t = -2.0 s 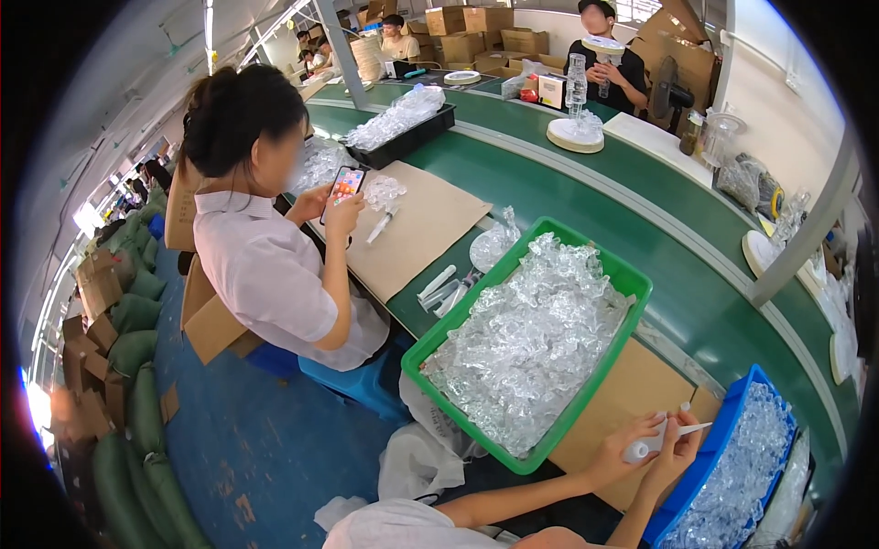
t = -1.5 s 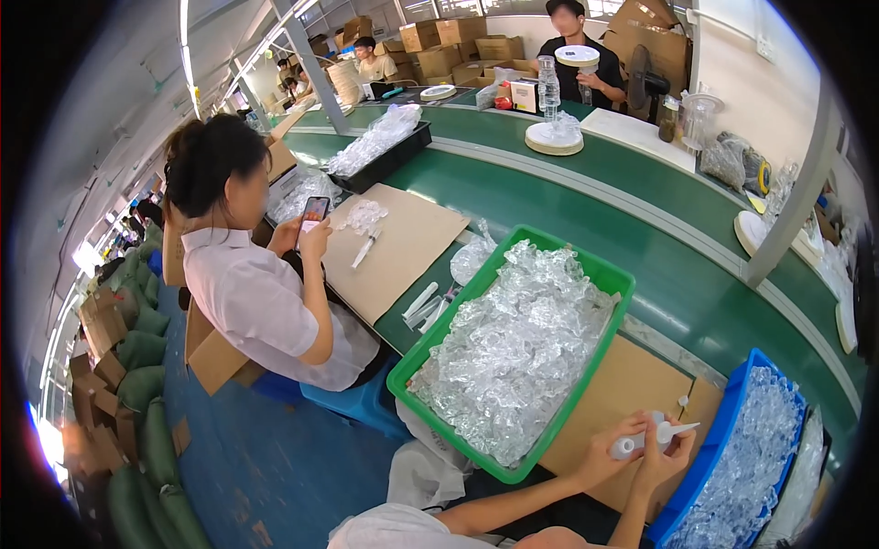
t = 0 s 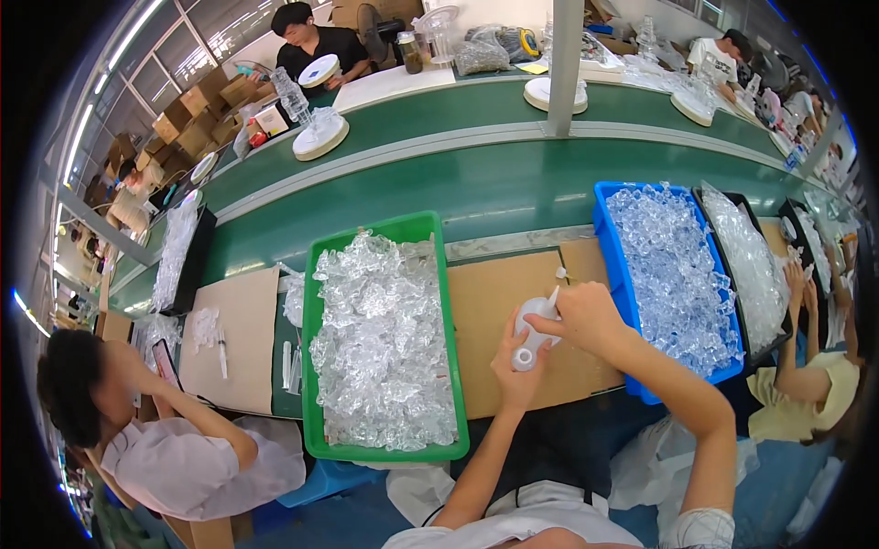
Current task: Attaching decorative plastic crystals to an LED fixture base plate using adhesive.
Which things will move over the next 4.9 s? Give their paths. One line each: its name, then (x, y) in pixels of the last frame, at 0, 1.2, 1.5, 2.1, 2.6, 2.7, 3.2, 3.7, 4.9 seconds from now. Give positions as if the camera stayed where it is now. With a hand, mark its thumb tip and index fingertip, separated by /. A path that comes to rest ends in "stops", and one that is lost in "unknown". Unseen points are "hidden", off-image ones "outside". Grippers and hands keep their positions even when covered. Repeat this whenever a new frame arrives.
large translucent squeeze bottle: (537, 321) (535, 328) (535, 328) (549, 335) (565, 322) (567, 321) (568, 316) (569, 310) (573, 301)
long pointed nozzle cap: (552, 299) (598, 316) (588, 306) (588, 306) hidden hidden hidden hidden hidden
small white dropper bottle: (523, 358) (508, 375) (495, 372) (507, 359) (523, 354) (523, 354) (527, 350) (528, 347) hidden
left hand: (548, 342)/(527, 329) (531, 358)/(514, 350) (523, 357)/(499, 356) (526, 362)/(500, 340) (541, 362)/(517, 331) (542, 362)/(517, 330) (545, 358)/(520, 325) (546, 355)/(520, 322) unknown
right hand: (529, 318)/(561, 307) (581, 330)/(596, 324) (566, 357)/(603, 311) (536, 361)/(552, 308) (564, 339)/(572, 284) (565, 339)/(573, 283) (569, 333)/(572, 280) (572, 327)/(571, 277) (579, 318)/(569, 266)

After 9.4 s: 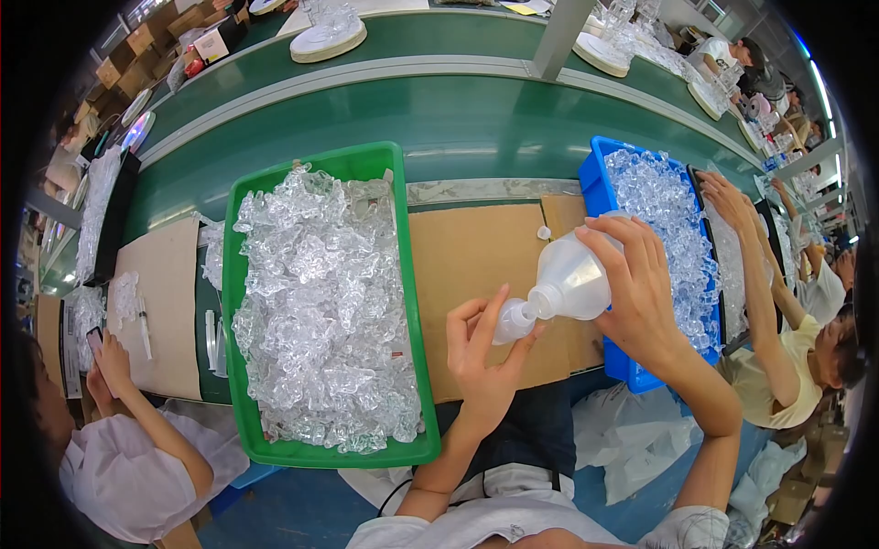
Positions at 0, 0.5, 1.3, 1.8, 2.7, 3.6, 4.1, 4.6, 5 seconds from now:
large translucent squeeze bottle: (577, 276) (576, 275) (573, 276) (572, 276) (542, 272) (540, 274) (540, 274) (550, 273) (551, 276)
long pointed nozzle cap: hidden hidden hidden hidden (590, 267) (581, 282) (610, 316) (603, 245) (600, 251)
small white dropper bottle: (514, 320) hidden hidden hidden (481, 319) stops

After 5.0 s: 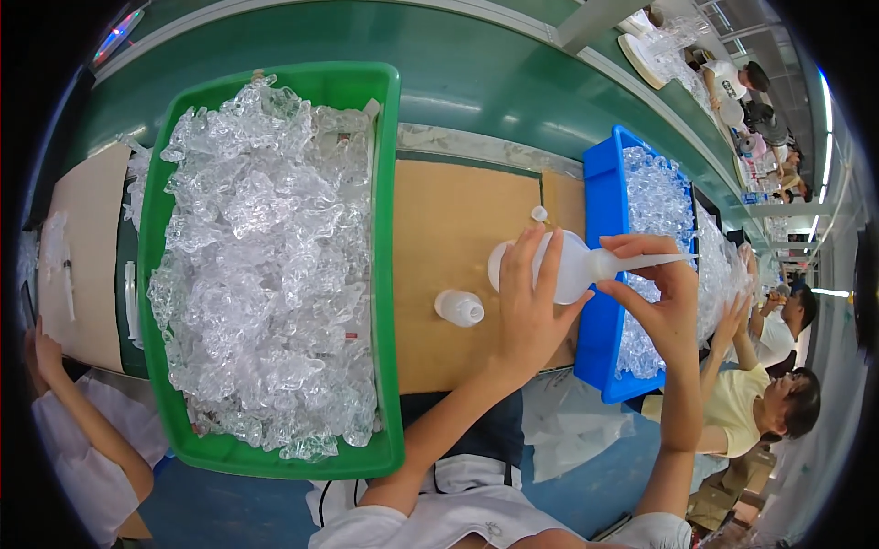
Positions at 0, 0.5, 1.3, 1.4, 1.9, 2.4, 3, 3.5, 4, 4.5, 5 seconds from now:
long pointed nozzle cap: (626, 262) (620, 269) (615, 263) (620, 262) (614, 263) (655, 267) (649, 253) (646, 253) (660, 278) (668, 283) (630, 279)
left hand: (583, 291)/(559, 231) (577, 294)/(560, 235) (570, 289)/(557, 233) (570, 290)/(559, 235) (580, 286)/(553, 233) (575, 283)/(551, 230) (570, 271)/(539, 223) (561, 257)/(533, 225) (579, 300)/(551, 234) (588, 285)/(557, 240) (567, 282)/(542, 235)
right hand: (601, 290)/(618, 252) (590, 287)/(614, 260) (577, 278)/(598, 246) (580, 273)/(604, 240) (562, 263)/(592, 254) (598, 236)/(603, 290) (593, 202)/(583, 262) (604, 192)/(583, 254) (603, 230)/(607, 291) (635, 227)/(608, 265) (565, 317)/(583, 245)

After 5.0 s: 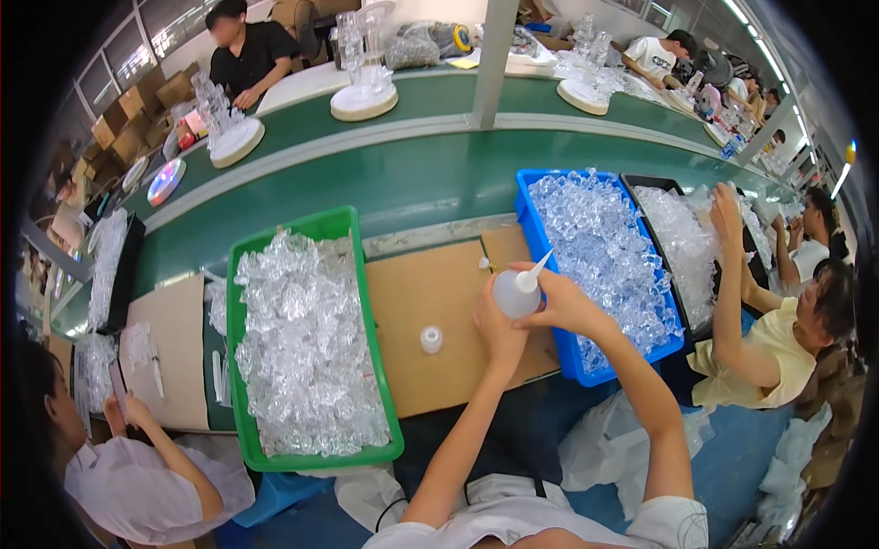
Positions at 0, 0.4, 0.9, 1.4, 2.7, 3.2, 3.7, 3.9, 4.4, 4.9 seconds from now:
large translucent squeeze bottle: (514, 294) (528, 226) (535, 105) (529, 110) (519, 108) stops
long pointed nozzle cap: (533, 273) (566, 172) (544, 77) (539, 81) (515, 82) (515, 82) hidden hidden hidden hidden
small white bottle cap: (483, 264) (483, 264) (483, 264) (483, 264) (450, 327) (442, 326) (443, 331) (444, 332) (450, 329) (440, 332)
left hand: (529, 304)/(491, 276) (529, 367)/(503, 336) (496, 332)/(467, 301) (484, 329)/(445, 300) (461, 347)/(422, 327) (462, 340)/(437, 317) stops
right hand: (518, 325)/(515, 269) (530, 237)/(537, 196) (525, 107)/(546, 95) (521, 118)/(541, 96) (469, 328)/(451, 315) (455, 333)/(441, 325) (462, 337)/(442, 328) (465, 338)/(445, 327) (458, 338)/(465, 320) (457, 342)/(445, 325)

